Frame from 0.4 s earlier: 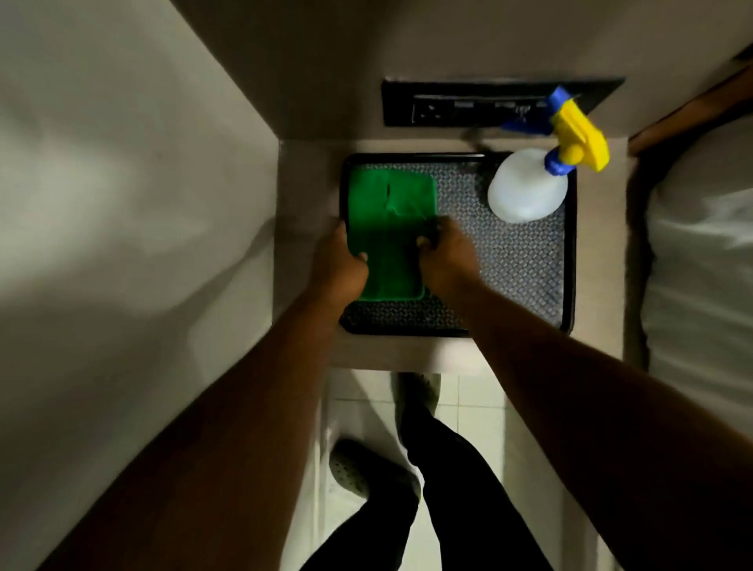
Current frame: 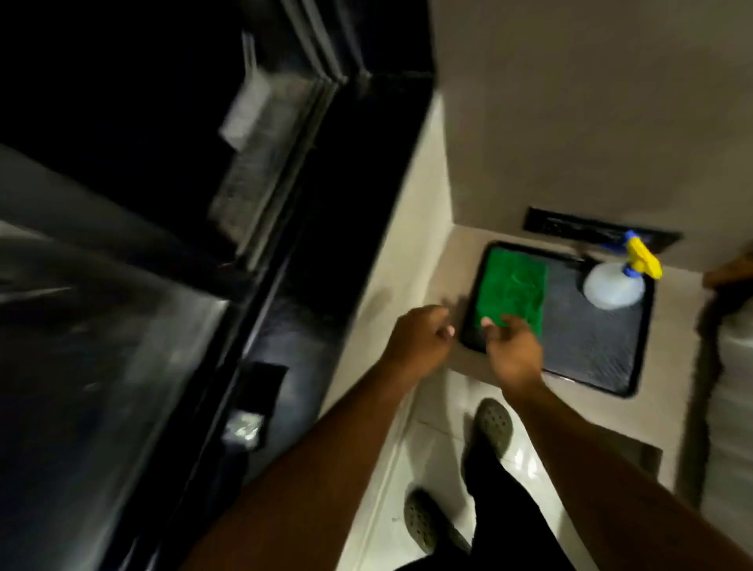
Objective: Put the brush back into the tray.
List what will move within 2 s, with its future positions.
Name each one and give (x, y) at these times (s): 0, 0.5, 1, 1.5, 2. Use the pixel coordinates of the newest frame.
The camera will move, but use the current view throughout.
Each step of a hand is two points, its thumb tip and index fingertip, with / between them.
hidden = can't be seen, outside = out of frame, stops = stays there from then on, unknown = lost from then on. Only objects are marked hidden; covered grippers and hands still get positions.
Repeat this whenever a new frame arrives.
black paintbrush with metal band: (244, 429) (258, 409) (302, 395) (506, 327) (564, 314)
left hand: (448, 330)/(444, 315) (211, 436)/(214, 422) (270, 422)/(263, 406) (489, 332)/(498, 325) (552, 310)/(556, 311)
right hand: (485, 320)/(497, 320) (296, 423)/(307, 441) (294, 418)/(306, 421) (522, 341)/(518, 340) (575, 319)/(574, 315)

